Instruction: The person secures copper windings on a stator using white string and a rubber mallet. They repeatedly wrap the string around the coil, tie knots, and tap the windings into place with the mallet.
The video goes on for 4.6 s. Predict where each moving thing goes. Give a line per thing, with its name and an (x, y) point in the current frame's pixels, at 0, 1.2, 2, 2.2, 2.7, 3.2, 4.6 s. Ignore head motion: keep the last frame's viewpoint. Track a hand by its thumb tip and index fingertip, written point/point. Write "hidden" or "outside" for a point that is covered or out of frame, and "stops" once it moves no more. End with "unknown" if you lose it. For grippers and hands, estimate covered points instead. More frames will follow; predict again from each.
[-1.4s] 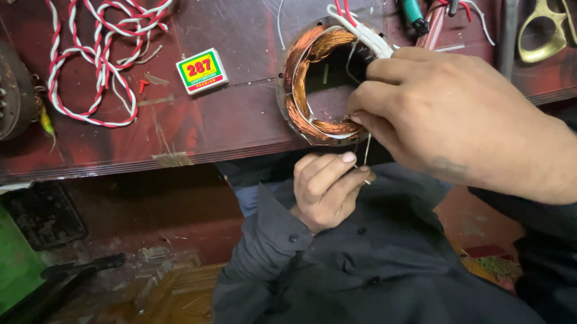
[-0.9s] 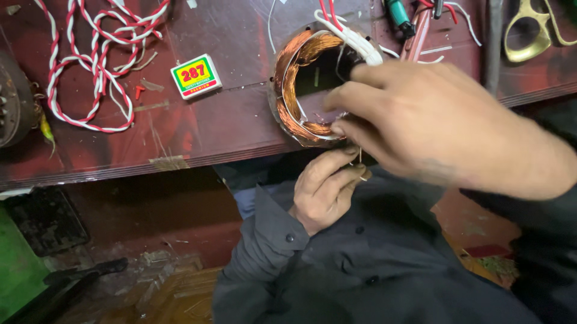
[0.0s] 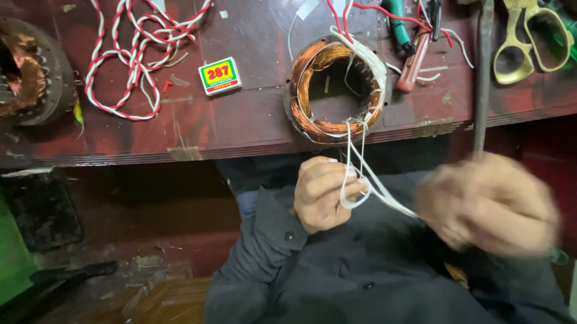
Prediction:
stator with copper windings and lead wires: (336, 90) (336, 90) (336, 90) (336, 90) (336, 90) (336, 90) (346, 108)
white binding string: (368, 180) (426, 188) (370, 137) (363, 133) (348, 174) (357, 183) (373, 196)
left hand: (363, 187)/(363, 186) (349, 178)/(345, 170) (300, 224)/(301, 211) (309, 222)/(309, 210) (334, 237)/(330, 226) (343, 243)/(344, 234) (369, 161)/(361, 138)
right hand: (426, 225)/(424, 206) (532, 253)/(514, 240) (522, 275)/(481, 280) (515, 309)/(468, 285) (372, 151)/(386, 132) (369, 217)/(378, 213) (405, 216)/(413, 203)

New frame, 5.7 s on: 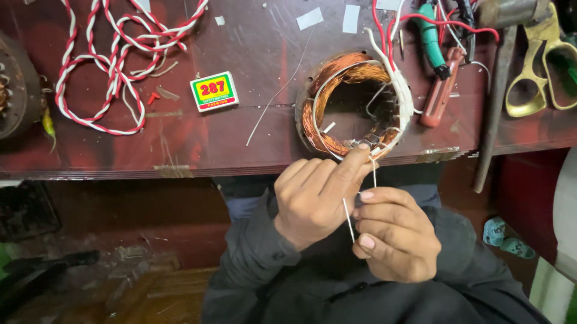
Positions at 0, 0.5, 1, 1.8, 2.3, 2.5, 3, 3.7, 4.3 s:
stator with copper windings and lead wires: (352, 106) (358, 110) (360, 96) (348, 85) (347, 83) (360, 83) (339, 91) (341, 101) (343, 103)
white binding string: (352, 212) (356, 216) (333, 184) (287, 220) (333, 204) (352, 169) (309, 187) (338, 160) (322, 191)
left hand: (365, 171)/(364, 145) (352, 183)/(371, 171) (345, 199)/(316, 167) (271, 286)/(275, 269) (340, 229)/(352, 250) (314, 108)/(328, 113) (303, 224)/(319, 220) (330, 151)/(326, 156) (317, 176)/(309, 193)
right hand: (347, 243)/(368, 235) (385, 222)/(374, 219) (367, 152)/(375, 140) (354, 138)/(363, 127) (361, 143)/(366, 127) (362, 144)/(362, 135) (349, 139)/(357, 136) (351, 156)/(355, 150) (346, 163)/(356, 144)

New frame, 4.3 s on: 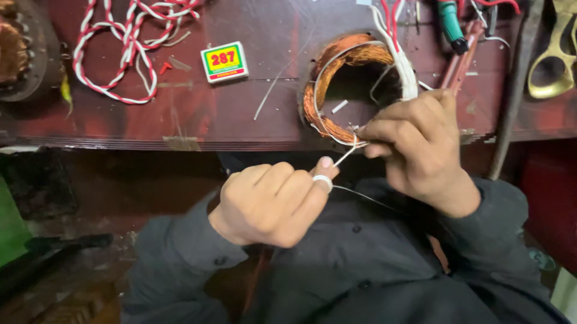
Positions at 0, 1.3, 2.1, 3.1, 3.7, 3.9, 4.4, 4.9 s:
stator with copper windings and lead wires: (355, 89) (361, 99) (348, 87) (348, 80) (357, 81) (361, 85) stops
white binding string: (329, 176) (325, 169) (307, 174) (339, 190) (347, 193) (355, 193) stops
mallet with metal handle: (519, 72) (519, 72) (519, 72) (522, 27) outside (451, 163) (484, 137) (421, 149)
left hand: (325, 159)/(315, 175) (328, 173)/(318, 168) (256, 185)/(270, 200) (346, 142)/(291, 61) (360, 138)/(308, 67) (368, 140)/(313, 80) (384, 138)/(315, 106) (383, 136)/(314, 106)
right hand: (355, 150)/(367, 131) (358, 164)/(378, 140) (352, 151)/(367, 129) (512, 66)/(544, 45) (550, 154)/(560, 120) (457, 178)/(470, 149) (455, 160)/(471, 119) (417, 170)/(433, 146)

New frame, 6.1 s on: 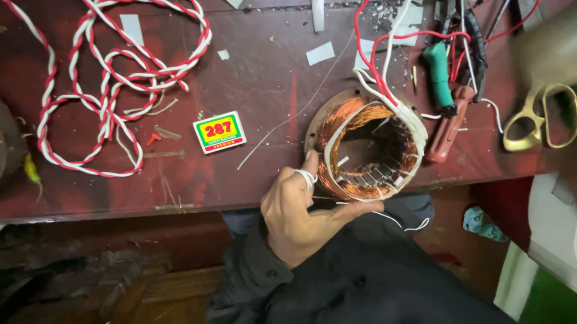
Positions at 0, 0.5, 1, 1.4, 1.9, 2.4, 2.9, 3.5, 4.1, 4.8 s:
stator with copper windings and lead wires: (367, 147) (372, 152) (379, 153) (375, 146) (367, 125) (369, 129) (359, 131) (352, 124) (351, 110) (351, 110)
white binding string: (311, 180) (313, 184) (317, 183) (347, 202) (356, 217) (359, 215) (352, 209) (350, 217) (329, 243) (360, 221)
mallet with metal handle: (552, 59) (423, 159) (468, 186) (427, 250) (402, 254) (428, 242) (418, 204) (420, 176) (501, 64) (488, 101)
left hand: (378, 206)/(311, 171) (379, 211)/(316, 170) (391, 209)/(322, 170) (364, 211)/(318, 158) (335, 178)/(312, 137) (336, 182)/(312, 139) (330, 183)/(304, 133) (328, 176)/(296, 126) (304, 307)/(299, 291) (367, 297)/(393, 286)
right hand: (465, 163)/(440, 105) (474, 221)/(448, 171) (491, 244)/(465, 200) (446, 246)/(427, 251) (417, 224)/(382, 246) (451, 204)/(412, 234) (444, 191)/(415, 203) (411, 200)/(426, 163) (466, 104)/(493, 60) (339, 190)/(332, 176)

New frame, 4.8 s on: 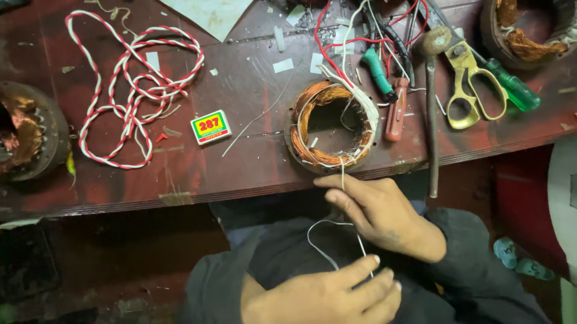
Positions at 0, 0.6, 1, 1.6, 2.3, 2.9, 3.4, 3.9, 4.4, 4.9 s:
stator with copper windings and lead wires: (331, 126) (333, 117) (340, 117) (335, 117) (330, 116) (322, 113) (326, 116) (326, 123) (331, 132) (331, 132)
white binding string: (347, 221) (346, 231) (344, 239) (347, 234) (330, 215) (347, 233) (347, 233) (351, 232) (342, 198) (337, 188)
left hand: (370, 312)/(396, 297) (318, 168)/(326, 144) (316, 154)/(326, 146) (308, 152)/(327, 139) (328, 178)/(339, 164) (319, 167)/(325, 160) (324, 163)/(322, 158) (329, 165)/(333, 156) (339, 200)/(354, 202) (350, 208)/(352, 205)
right hand: (332, 202)/(325, 190) (334, 184)/(326, 172) (336, 189)/(327, 173) (330, 185)/(324, 170) (326, 232)/(328, 209) (422, 203)/(425, 211) (402, 219)/(415, 207) (394, 208)/(399, 199) (367, 204)/(369, 188) (416, 249)/(412, 218)

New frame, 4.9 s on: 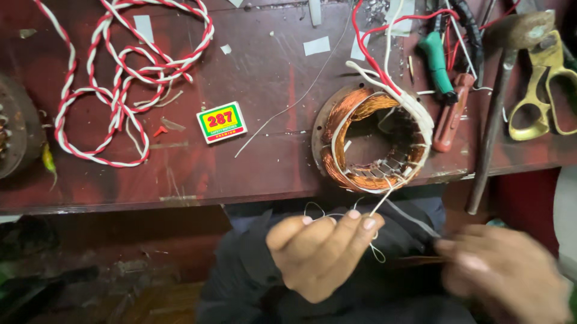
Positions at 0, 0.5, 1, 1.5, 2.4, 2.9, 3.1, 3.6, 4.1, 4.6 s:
white binding string: (377, 212) (376, 211) (376, 213) (372, 216) (345, 222) (346, 215) (331, 213) (373, 225) (422, 211) (358, 189)
left hand: (373, 213)/(378, 214) (381, 223)/(375, 218) (377, 221)/(373, 219) (375, 217)/(370, 217) (364, 190)/(363, 188) (351, 193)/(353, 195) (350, 189)/(345, 195) (356, 189)/(349, 187) (360, 187)/(349, 181) (338, 192)/(332, 183)
right hand: (433, 252)/(437, 225) (441, 180)/(430, 162) (432, 178)/(426, 163) (396, 187)/(393, 167) (384, 200)/(382, 192) (369, 188)/(358, 176) (364, 191)/(339, 172) (431, 295)/(433, 300) (492, 244)/(512, 224) (354, 185)/(360, 174)

